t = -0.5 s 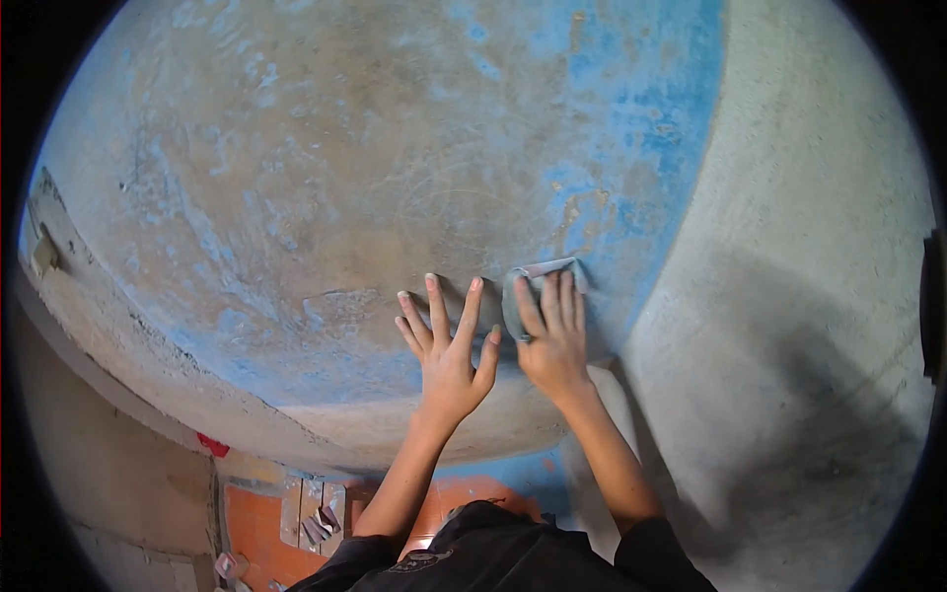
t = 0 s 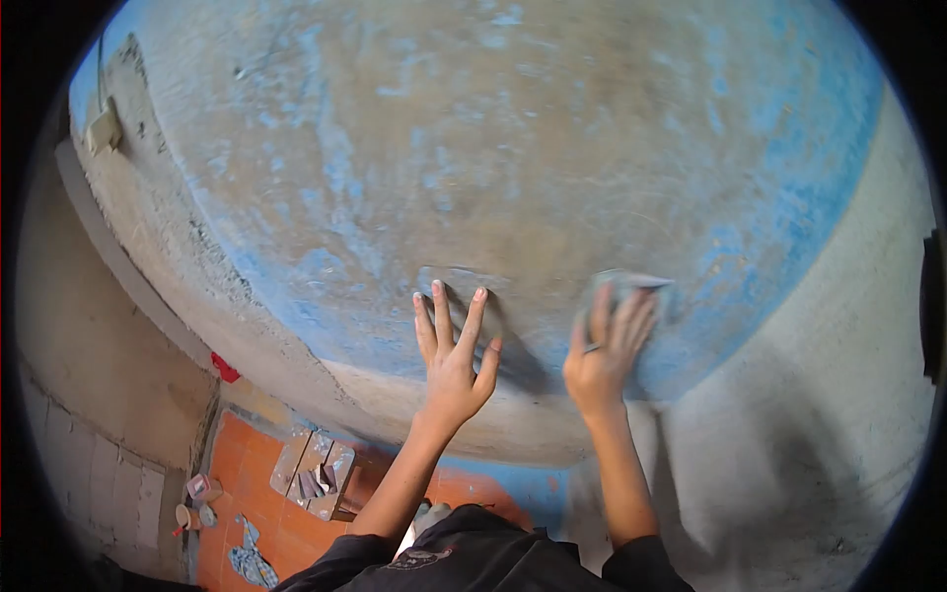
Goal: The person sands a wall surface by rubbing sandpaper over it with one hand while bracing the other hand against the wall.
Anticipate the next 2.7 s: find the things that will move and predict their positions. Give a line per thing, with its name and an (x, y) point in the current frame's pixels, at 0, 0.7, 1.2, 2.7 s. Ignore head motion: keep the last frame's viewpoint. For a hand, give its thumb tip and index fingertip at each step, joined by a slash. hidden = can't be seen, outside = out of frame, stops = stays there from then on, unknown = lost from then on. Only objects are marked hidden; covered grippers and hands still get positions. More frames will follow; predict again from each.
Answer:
folded gray sandpaper sheet: (627, 303) (361, 289) (327, 273) (668, 335)
left hand: (493, 343)/(482, 294) (298, 312)/(283, 275) (277, 324)/(268, 287) (490, 352)/(482, 297)
right hand: (581, 335)/(599, 281) (360, 323)/(336, 278) (317, 287)/(303, 251) (624, 322)/(661, 298)

